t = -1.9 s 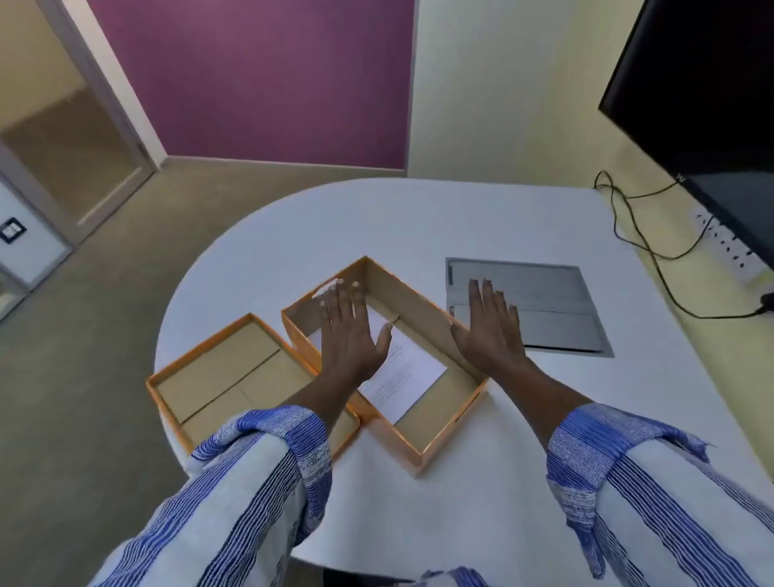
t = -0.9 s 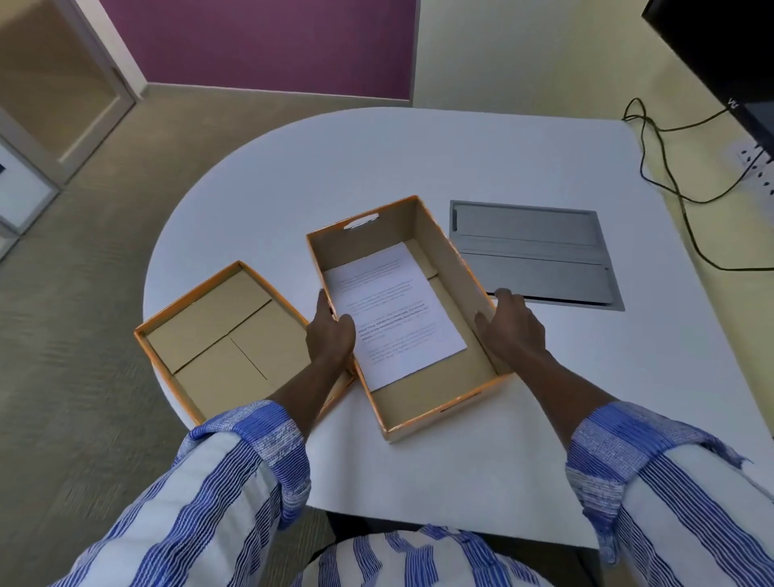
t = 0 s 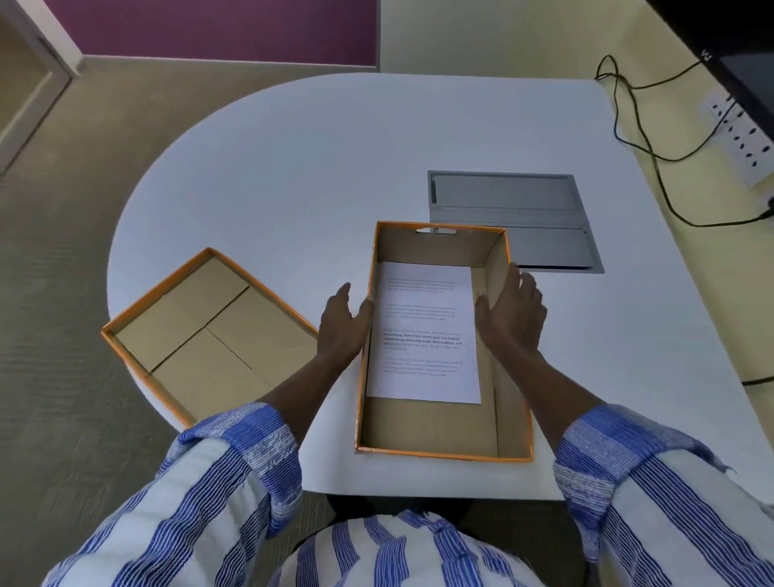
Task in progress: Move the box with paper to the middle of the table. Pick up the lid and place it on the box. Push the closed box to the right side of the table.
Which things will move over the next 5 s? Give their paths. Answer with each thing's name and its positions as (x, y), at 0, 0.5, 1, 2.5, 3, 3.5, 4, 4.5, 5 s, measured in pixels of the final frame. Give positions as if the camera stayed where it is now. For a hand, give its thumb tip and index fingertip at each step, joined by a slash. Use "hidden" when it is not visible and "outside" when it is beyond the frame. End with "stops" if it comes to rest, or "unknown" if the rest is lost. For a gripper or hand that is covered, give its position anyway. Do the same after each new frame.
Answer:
orange cardboard box with paper: (443, 343) (349, 350) (349, 350) (349, 350) (349, 350) (349, 350) (349, 350) hidden hidden
orange box lid: (215, 339) (215, 339) (205, 360) (235, 278) (414, 272) (466, 349) (469, 357) (472, 378) (481, 369)
left hand: (367, 297)/(346, 283) (233, 344)/(213, 339) (181, 412)/(162, 406) (221, 304)/(263, 320) (318, 262)/(333, 275) (397, 296)/(361, 303) (412, 369)/(367, 362) (428, 441)/(378, 368) (430, 432)/(374, 345)
right hand: (481, 295)/(513, 270) (289, 313)/(301, 267) (283, 372)/(300, 331) (239, 215)/(242, 221) (491, 216)/(481, 210) (518, 326)/(521, 333) (515, 376)/(527, 355) (507, 420)/(526, 373) (504, 422)/(527, 378)

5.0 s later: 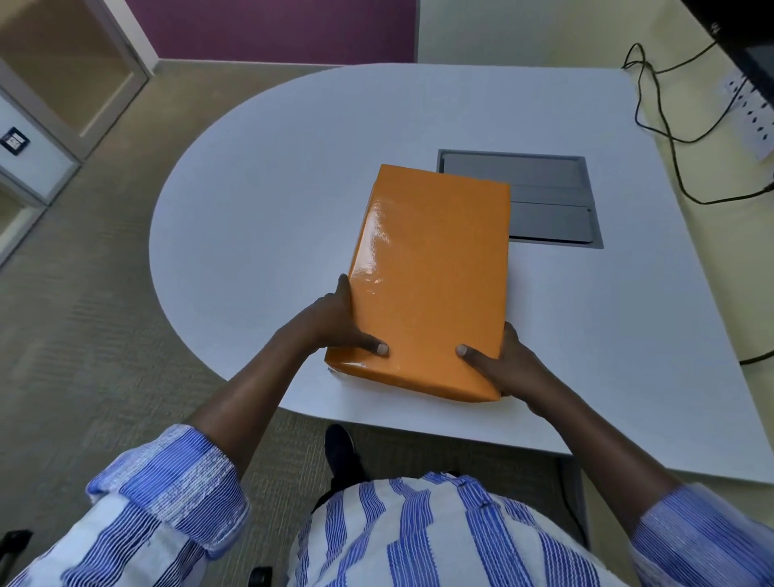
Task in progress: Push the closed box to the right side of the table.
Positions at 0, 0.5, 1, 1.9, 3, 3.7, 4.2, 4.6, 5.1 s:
orange box lid: (429, 281) (425, 288) (424, 276) (421, 273) (417, 261) (535, 267) (659, 313) (690, 302) (727, 304)
left hand: (389, 346)/(354, 276) (370, 375)/(340, 302) (380, 260)/(355, 257) (388, 174)/(383, 188) (387, 231)/(368, 228) (482, 219)/(476, 238) (589, 259)/(573, 273) (567, 258)/(587, 276) (616, 259)/(629, 276)
right hand: (458, 344)/(493, 318) (443, 385)/(489, 325) (474, 262)/(502, 264) (481, 186)/(488, 198) (467, 248)/(493, 254) (600, 233)/(601, 256) (715, 277)/(714, 299) (653, 277)/(687, 255) (652, 294)/(678, 266)

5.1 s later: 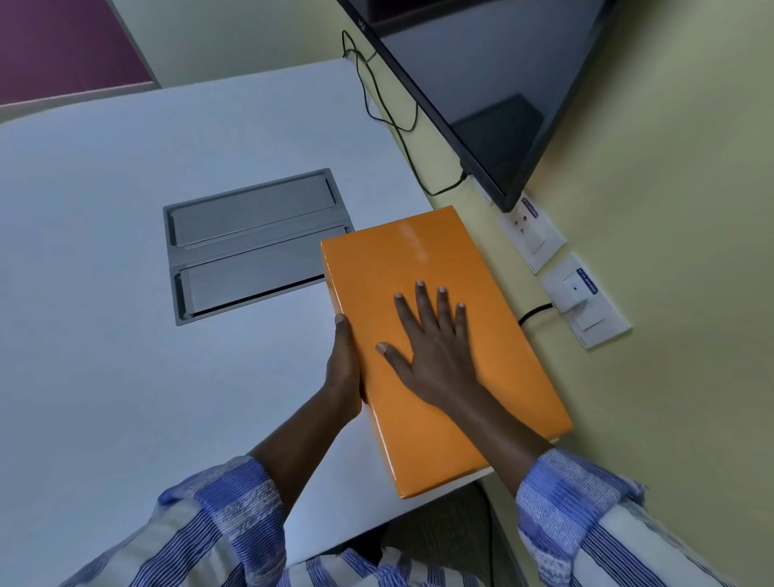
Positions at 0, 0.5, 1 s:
orange box lid: (433, 345) (460, 337) (444, 337)
left hand: (344, 312)/(371, 317) (373, 313)/(386, 320) (244, 373)/(235, 368)
right hand: (383, 343)/(403, 295) (410, 333)/(428, 285) (265, 376)/(292, 323)

